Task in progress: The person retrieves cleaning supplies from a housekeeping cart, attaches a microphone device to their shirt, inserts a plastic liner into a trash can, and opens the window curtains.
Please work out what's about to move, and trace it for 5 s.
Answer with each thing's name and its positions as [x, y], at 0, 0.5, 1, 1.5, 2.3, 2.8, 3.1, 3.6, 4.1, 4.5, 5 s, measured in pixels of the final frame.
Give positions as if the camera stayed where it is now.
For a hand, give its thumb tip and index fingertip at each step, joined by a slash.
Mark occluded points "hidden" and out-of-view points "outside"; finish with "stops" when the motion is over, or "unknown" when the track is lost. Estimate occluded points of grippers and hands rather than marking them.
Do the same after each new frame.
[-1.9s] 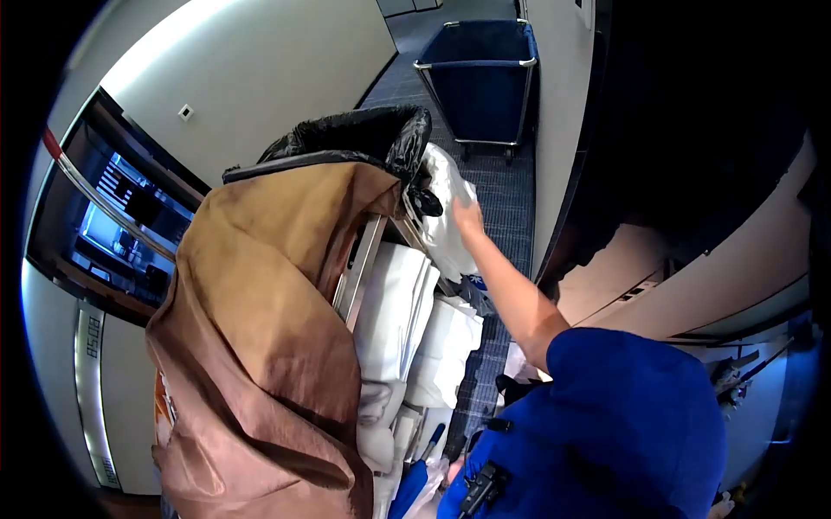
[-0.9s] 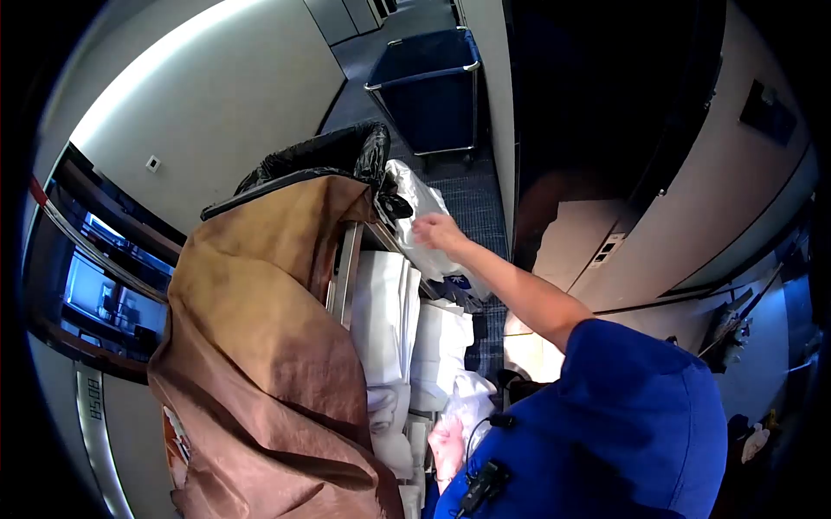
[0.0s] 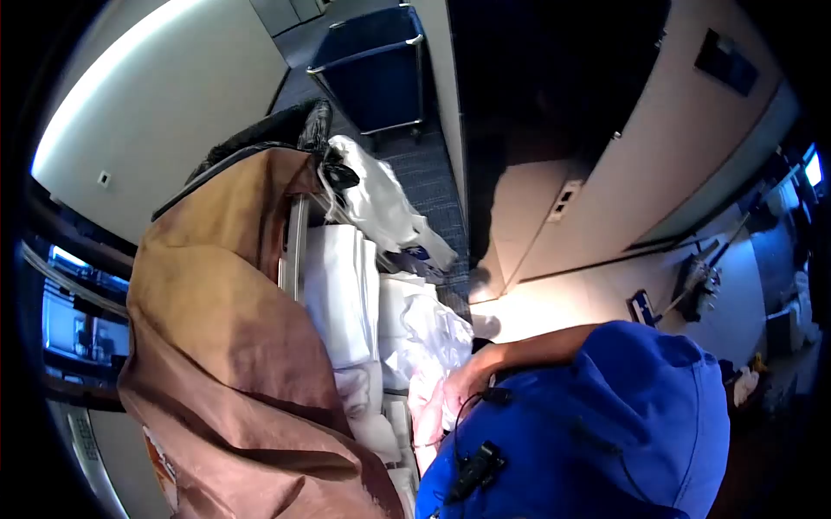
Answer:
clear plastic bin liner: [435, 340] [534, 396] [593, 368] [640, 351] [629, 353] [638, 344] [633, 347] [640, 345] [646, 340] [611, 321] [535, 389]
crumpled clear plastic bag: hidden hidden hidden hidden hidden hidden hidden [578, 349] [574, 377] [570, 399] [538, 441]
left hand: [429, 378]/[426, 365] [498, 390]/[499, 397] [552, 356]/[553, 343] [617, 332]/[614, 328] [621, 327]/[614, 316] [619, 314]/[618, 317] [613, 318]/[613, 316] [579, 324]/[582, 305] [624, 352]/[623, 343] [614, 349]/[612, 347] [511, 409]/[509, 407]
right hand: [467, 412]/[470, 406] [519, 387]/[510, 387] [631, 353]/[624, 347] [672, 338]/[672, 329] [678, 339]/[676, 322] [662, 310]/[658, 306] [654, 322]/[647, 306] [659, 309]/[650, 319] [642, 331]/[641, 329] [618, 344]/[611, 347] [546, 386]/[543, 385]

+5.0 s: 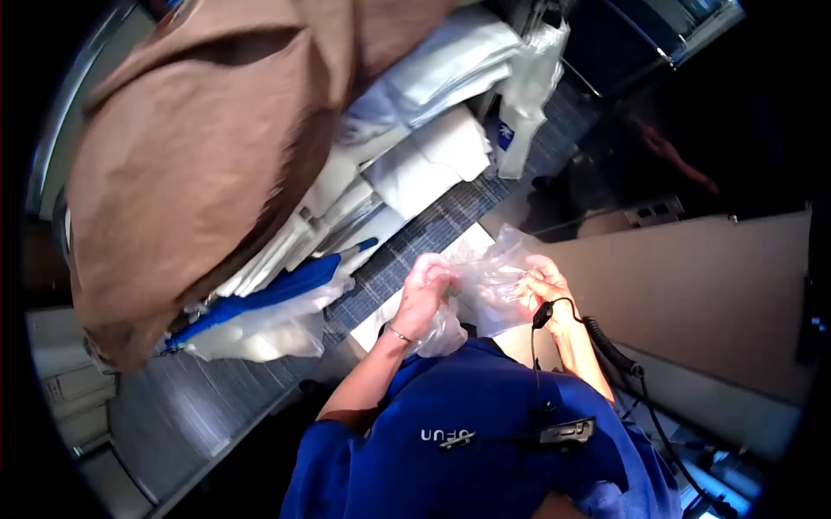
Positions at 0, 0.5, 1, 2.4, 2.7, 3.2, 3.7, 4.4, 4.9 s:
clear plastic bin liner: [493, 283] [424, 273] [276, 401] [332, 357] [363, 379] [361, 350] [346, 346] [340, 375] [337, 386]
crumpled clear plastic bag: [435, 332] [349, 359] hidden [381, 416] [371, 411] [356, 402] [338, 399] hidden hidden
large translucent supply bag: [288, 318] [288, 318] hidden [283, 320] [304, 306] [310, 321] [300, 311] [320, 342] [322, 342]
left hand: [453, 277]/[455, 273] [389, 315]/[391, 315] [329, 498]/[322, 493] [372, 386]/[368, 382] [386, 417]/[382, 410] [340, 350]/[317, 346] [315, 341]/[295, 342] [333, 383]/[315, 396] [328, 394]/[307, 404]
right hand: [507, 289]/[505, 287] [443, 269]/[433, 269] [304, 306]/[274, 298] [280, 346]/[283, 345] [303, 308]/[303, 309] [336, 336]/[337, 335] [328, 320]/[330, 319] [325, 352]/[326, 351] [333, 337]/[336, 335]

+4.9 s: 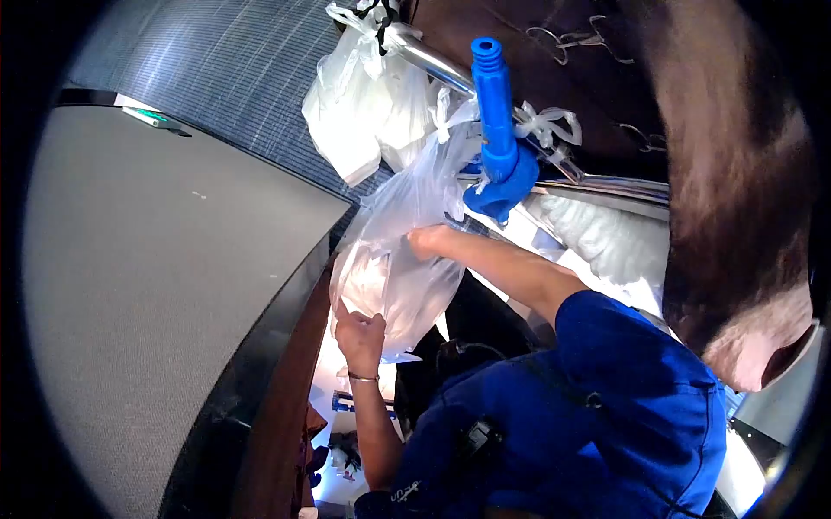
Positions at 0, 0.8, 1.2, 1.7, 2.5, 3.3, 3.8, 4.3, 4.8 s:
clear plastic bin liner: [403, 331] [352, 383] [341, 366] [397, 326] [383, 402] [494, 439] [434, 499] outside outside
crumpled clear plastic bag: hidden hidden hidden [315, 356] hidden [440, 491] hidden hidden hidden
large translucent supply bag: [403, 240] [401, 243] [412, 245] [410, 231] [410, 192] [410, 192] [410, 192] hidden hidden
white stack of tissues: hidden hidden hidden hidden [449, 427] [445, 444] [394, 502] outside outside
small black clip-on radio with cord: [476, 439] [476, 439] [476, 439] [476, 439] [476, 439] [476, 439] [476, 439] outside outside
left hand: [375, 317]/[332, 288] [442, 382]/[415, 328] [413, 384]/[381, 333] [359, 311]/[349, 279] [392, 411]/[385, 366] [453, 450]/[441, 442] [407, 505]/[396, 499] outside outside
right hand: [420, 255]/[416, 251] [361, 291]/[355, 289] [417, 276]/[410, 273] [427, 275]/[415, 269] [482, 433]/[445, 403] [419, 460]/[397, 438] [373, 509]/[377, 498] outside outside

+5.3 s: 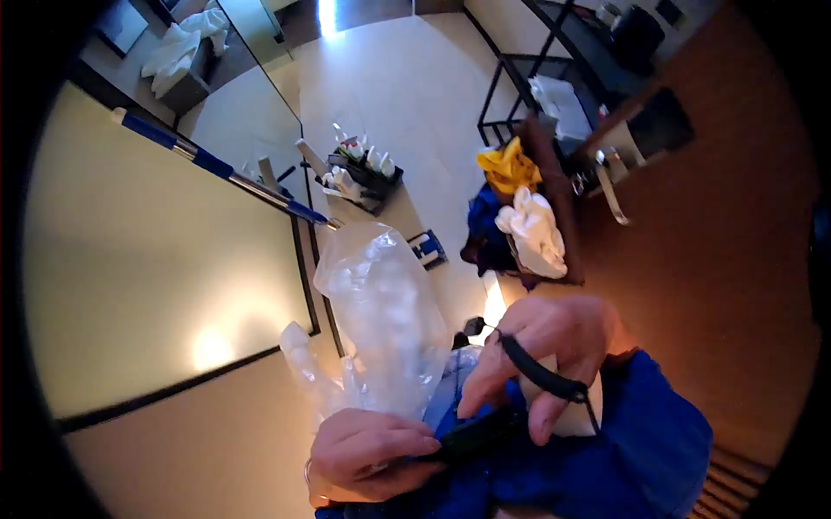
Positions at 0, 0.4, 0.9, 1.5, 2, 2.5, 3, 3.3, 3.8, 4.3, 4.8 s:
clear plastic bin liner: [383, 318] [236, 175] [270, 33] outside outside outside outside outside outside outside outside
crumpled clear plastic bag: [306, 363] [196, 208] hidden hidden hidden hidden hidden hidden hidden hidden hidden
white stack of tissues: [571, 402] [320, 175] outside outside outside outside outside outside outside outside outside
small black clip-on radio with cord: [483, 435] [365, 337] [363, 122] [416, 9] outside outside outside outside outside outside outside
left hand: [436, 461]/[430, 442] [248, 301]/[253, 278] [303, 33]/[300, 35] outside outside outside outside outside outside outside outside
right hand: [542, 445]/[477, 415] [273, 222]/[262, 201] [340, 1]/[321, 7] outside outside outside outside outside outside outside outside

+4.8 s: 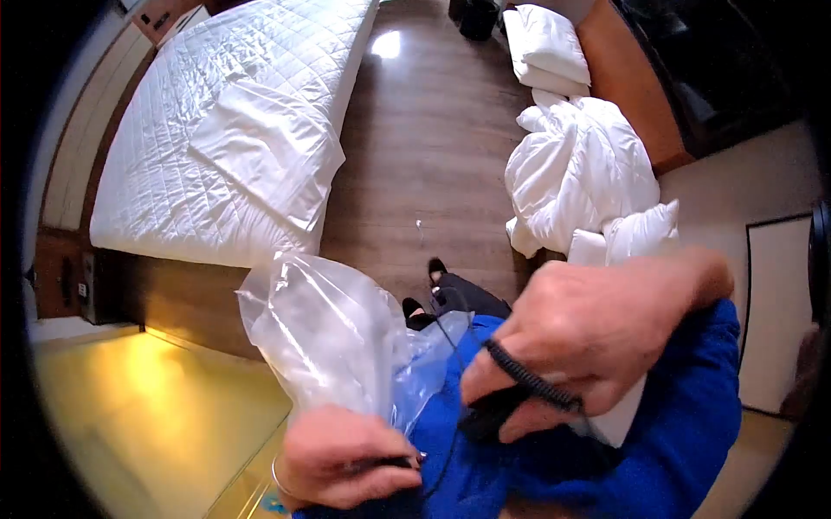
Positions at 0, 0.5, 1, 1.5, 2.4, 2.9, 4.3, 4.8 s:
clear plastic bin liner: [325, 331] [264, 170] [211, 184] [202, 152] [219, 138] [214, 150] [224, 148] [226, 169]
crumpled clear plastic bag: hidden hidden [182, 226] [176, 186] [193, 182] [180, 204] [179, 219] [195, 239]
white stack of tissues: [613, 415] [454, 87] [312, 69] [241, 50] [312, 24] [323, 83] [343, 102] [345, 113]
small black clip-on radio with cord: [491, 413] [374, 157] [268, 177] [235, 138] [287, 86] [272, 125] [281, 133] [281, 150]
left hand: [414, 474]/[407, 460] [356, 231]/[347, 207] [274, 235]/[275, 212] [237, 199]/[247, 169] [272, 183]/[290, 142] [252, 176]/[245, 161] [270, 164]/[251, 160] [272, 182]/[261, 181]
right hand: [531, 423]/[497, 396] [374, 144]/[351, 168] [285, 138]/[239, 146] [231, 97]/[221, 105] [297, 55]/[269, 54] [294, 116]/[267, 102] [310, 132]/[279, 116] [298, 146]/[275, 134]

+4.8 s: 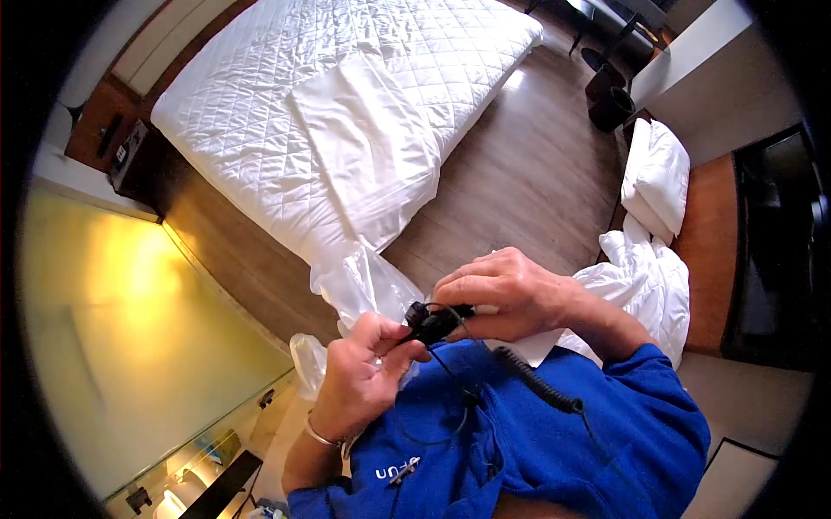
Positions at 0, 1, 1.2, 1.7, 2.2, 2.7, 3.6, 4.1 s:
clear plastic bin liner: [364, 288] [383, 290] [402, 289] [459, 267] [458, 268] [458, 271] [381, 329] [320, 351]
crumpled clear plastic bag: [309, 363] hidden hidden [400, 306] [408, 302] hidden hidden hidden
white stack of tissues: [526, 345] [538, 292] [555, 286] [567, 279] [569, 287] [570, 277] [506, 285] [300, 191]
small black clip-on radio with cord: [441, 322] [477, 277] [517, 258] [535, 240] [524, 251] [526, 233] [427, 261] [268, 349]
left hand: [419, 351]/[404, 336] [412, 334]/[419, 321] [438, 355]/[446, 345] [495, 394]/[527, 376] [479, 415]/[497, 385] [478, 389]/[476, 368] [417, 282]/[418, 261] [266, 360]/[269, 346]
right hand: [461, 331]/[445, 306] [497, 293]/[464, 283] [534, 264]/[494, 258] [559, 241]/[520, 234] [559, 258]/[506, 245] [558, 241]/[508, 221] [438, 287]/[416, 270] [477, 307]/[225, 186]

